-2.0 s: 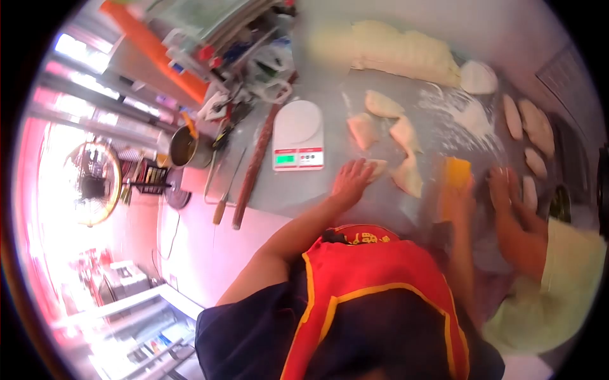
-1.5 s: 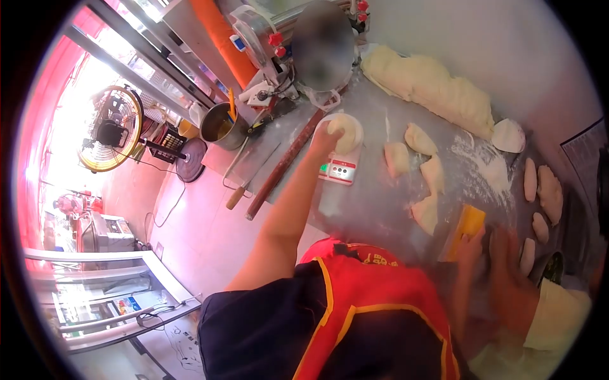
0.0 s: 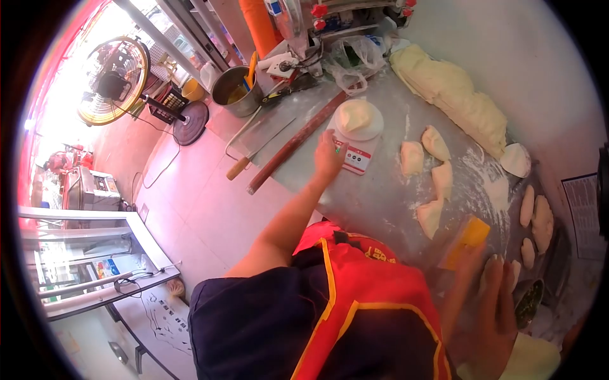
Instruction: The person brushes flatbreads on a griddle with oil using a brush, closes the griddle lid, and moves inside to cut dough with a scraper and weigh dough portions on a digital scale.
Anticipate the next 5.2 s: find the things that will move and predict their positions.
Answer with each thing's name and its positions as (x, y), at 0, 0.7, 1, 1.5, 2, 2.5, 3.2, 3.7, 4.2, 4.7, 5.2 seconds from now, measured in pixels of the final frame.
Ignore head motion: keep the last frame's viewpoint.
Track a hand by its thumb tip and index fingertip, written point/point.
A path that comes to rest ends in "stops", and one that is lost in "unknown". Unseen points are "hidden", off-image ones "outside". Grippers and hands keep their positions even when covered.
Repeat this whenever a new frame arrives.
yellow dough scraper: (466, 243) (358, 111) (350, 112) (360, 117) (400, 158) (390, 142) (358, 116) (366, 133) (410, 180) (417, 182) (446, 191)
dough portion: (354, 116) (354, 116) (354, 116) (354, 116) (354, 116) (354, 116) (354, 116) (354, 116) (354, 116) (354, 116) (387, 104)
small clump of dough scraps: hidden hidden hidden (358, 158) (379, 182) (376, 191) stops
left hand: (346, 145)/(334, 132) (348, 130)/(341, 120) (347, 132)/(341, 125) (360, 164)/(358, 156) (376, 192)/(379, 183) (342, 141)/(341, 131) (348, 126)/(345, 123) (346, 139)/(341, 139) (368, 190)/(373, 181) (368, 170)/(366, 157) (390, 111)/(388, 89)
right hand: (473, 256)/(489, 249) (379, 131)/(369, 100) (372, 125)/(352, 94) (375, 139)/(372, 108) (406, 169)/(418, 140) (397, 153)/(407, 123) (374, 138)/(366, 104) (381, 156)/(377, 124) (415, 194)/(428, 165) (420, 195)/(436, 170) (448, 203)/(469, 184)

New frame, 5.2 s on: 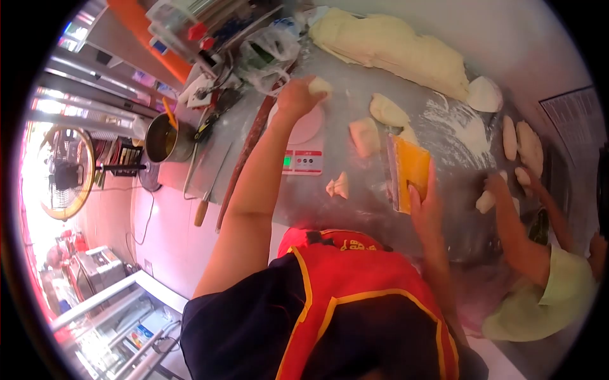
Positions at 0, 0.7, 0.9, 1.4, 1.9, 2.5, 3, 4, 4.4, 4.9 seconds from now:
yellow dough scraper: (409, 174) (420, 176) (414, 178) (396, 177) (379, 171) (378, 176) (359, 194) (339, 198) (341, 198) (353, 204)
dough portion: (319, 89) (339, 79) stops
dough portion: (364, 137) (361, 128) (352, 122) (295, 117) (295, 117) (295, 117) (295, 117) (295, 117) (306, 112) (307, 106)
left hand: (323, 97)/(312, 74) (358, 136)/(362, 121) (349, 131)/(342, 116) (273, 114)/(262, 112) (251, 117)/(252, 117) (285, 136)/(282, 135) (331, 189)/(324, 184) (288, 109)/(286, 107) (313, 114)/(302, 106) (309, 102)/(298, 101)
right hand: (414, 186)/(433, 159) (423, 191)/(445, 166) (418, 192)/(438, 166) (403, 189)/(420, 161) (387, 185)/(402, 154) (385, 187)/(399, 157) (372, 208)/(373, 175) (354, 219)/(351, 191) (348, 213)/(343, 185) (366, 216)/(366, 187)

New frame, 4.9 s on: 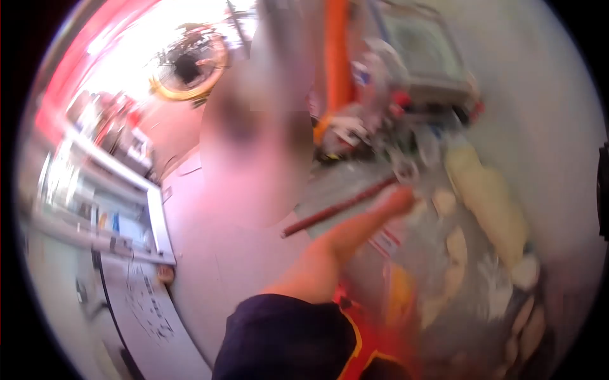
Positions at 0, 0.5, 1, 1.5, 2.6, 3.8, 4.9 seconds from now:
yellow dough scraper: (399, 293) (425, 310) (438, 326) (423, 297) (418, 295) (419, 265) (396, 209)
dough portion: (415, 205) (431, 248) (428, 243) stops
dough portion: (457, 245) (457, 245) (464, 231) (412, 202) (407, 206) stops
left hand: (419, 204)/(412, 197) (445, 252)/(448, 236) (462, 233)/(464, 229) (406, 205)/(409, 188) (401, 209)/(391, 201) (385, 209)/(381, 203) (388, 213)/(381, 214)
right hand: (401, 306)/(416, 287) (426, 324)/(446, 306) (437, 336)/(459, 325) (426, 310)/(447, 292) (420, 307)/(444, 288) (422, 273)/(444, 252) (403, 230)/(404, 199)

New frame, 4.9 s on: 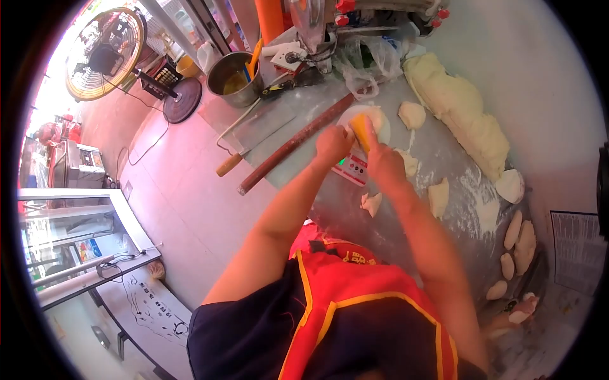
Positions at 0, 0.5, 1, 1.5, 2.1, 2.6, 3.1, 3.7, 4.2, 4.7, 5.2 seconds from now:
yellow dough scraper: (361, 132) (401, 176) (406, 224) (413, 210) (376, 141) (396, 163) (391, 223) (412, 227) (411, 188) (371, 140) (389, 176)
left hand: (352, 137)/(344, 140) (360, 195)/(358, 187) (365, 206)/(363, 194) (367, 191)/(363, 180) (363, 145)/(353, 145) (354, 161)/(346, 162) (368, 212)/(371, 198) (370, 207)/(377, 196) (358, 131)/(356, 121) (352, 137)/(349, 133) (345, 149)/(345, 145)
right hand: (375, 154)/(369, 120) (408, 190)/(420, 157) (413, 236)/(423, 203) (420, 220)/(431, 190) (394, 160)/(382, 132) (405, 187)/(411, 159) (397, 240)/(408, 212) (417, 238)/(431, 209) (416, 201)/(436, 172) (380, 165)/(384, 129) (397, 192)/(407, 159)

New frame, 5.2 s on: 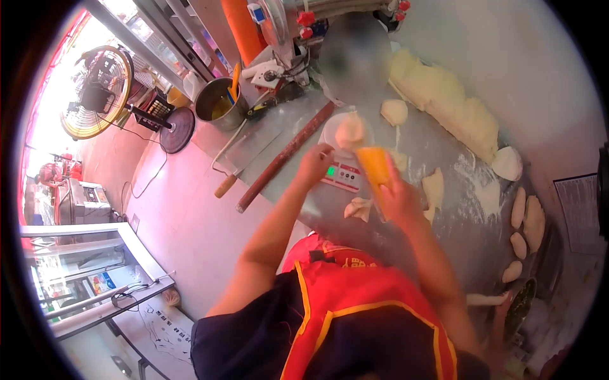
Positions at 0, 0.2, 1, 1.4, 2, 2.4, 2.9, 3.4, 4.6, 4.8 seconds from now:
yellow dough scraper: (375, 174) (399, 213) (412, 227) (425, 233) (450, 257) (454, 255) (426, 217) (422, 192) (427, 218) (427, 218)
dough portion: (350, 131) (350, 131) (350, 131) (356, 128) (433, 143) stops
dough portion: (433, 188) (433, 188) (433, 188) (433, 188) (433, 188) (442, 177) (406, 193) (386, 168) (351, 136) (351, 136)
left hand: (331, 155)/(331, 152) (348, 206)/(346, 199) (357, 201)/(360, 188) (365, 136)/(358, 118) (430, 192)/(446, 180) (438, 185)/(439, 169) (407, 204)/(404, 187) (399, 170)/(388, 155) (358, 180)/(359, 175) (340, 165)/(339, 160)
right hand: (385, 188)/(389, 154) (407, 221)/(415, 189) (419, 235)/(428, 205) (431, 243)/(447, 216) (451, 268)/(473, 250) (456, 266)/(478, 248) (427, 229)/(449, 208) (416, 212)/(433, 185) (433, 224)/(452, 198) (430, 226)/(450, 199)

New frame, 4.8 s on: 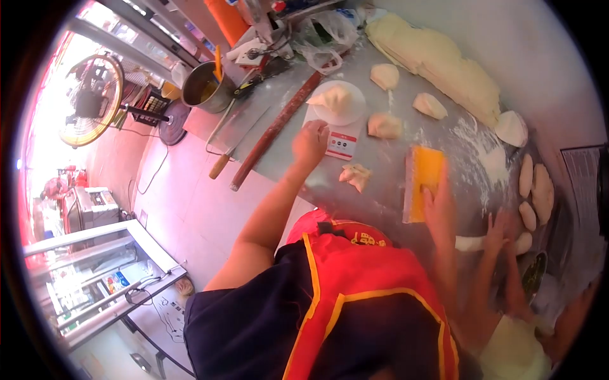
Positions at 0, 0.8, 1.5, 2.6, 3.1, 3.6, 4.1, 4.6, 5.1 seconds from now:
yellow dough scraper: (424, 182) (359, 184) (352, 179) (382, 188) (384, 186) (389, 188) (370, 191) (354, 185) (347, 180)
small clump of dough scraps: (355, 176) (341, 178) (331, 175) (352, 177) (352, 177) (352, 177) (346, 174) (346, 174) (358, 172)
left hand: (329, 132)/(328, 127) (340, 181)/(334, 176) (327, 167)/(325, 163) (319, 100)/(311, 88) (305, 113)/(296, 100) (325, 98)/(308, 93) (344, 179)/(340, 170) (340, 180)/(335, 175) (316, 124)/(314, 119)
right hand: (428, 190)/(448, 161) (376, 205)/(375, 172) (368, 201)/(364, 172) (395, 206)/(403, 176) (396, 204)/(404, 173) (400, 206)/(410, 176) (383, 208)/(390, 176) (372, 210)/(367, 180) (363, 204)/(357, 174)

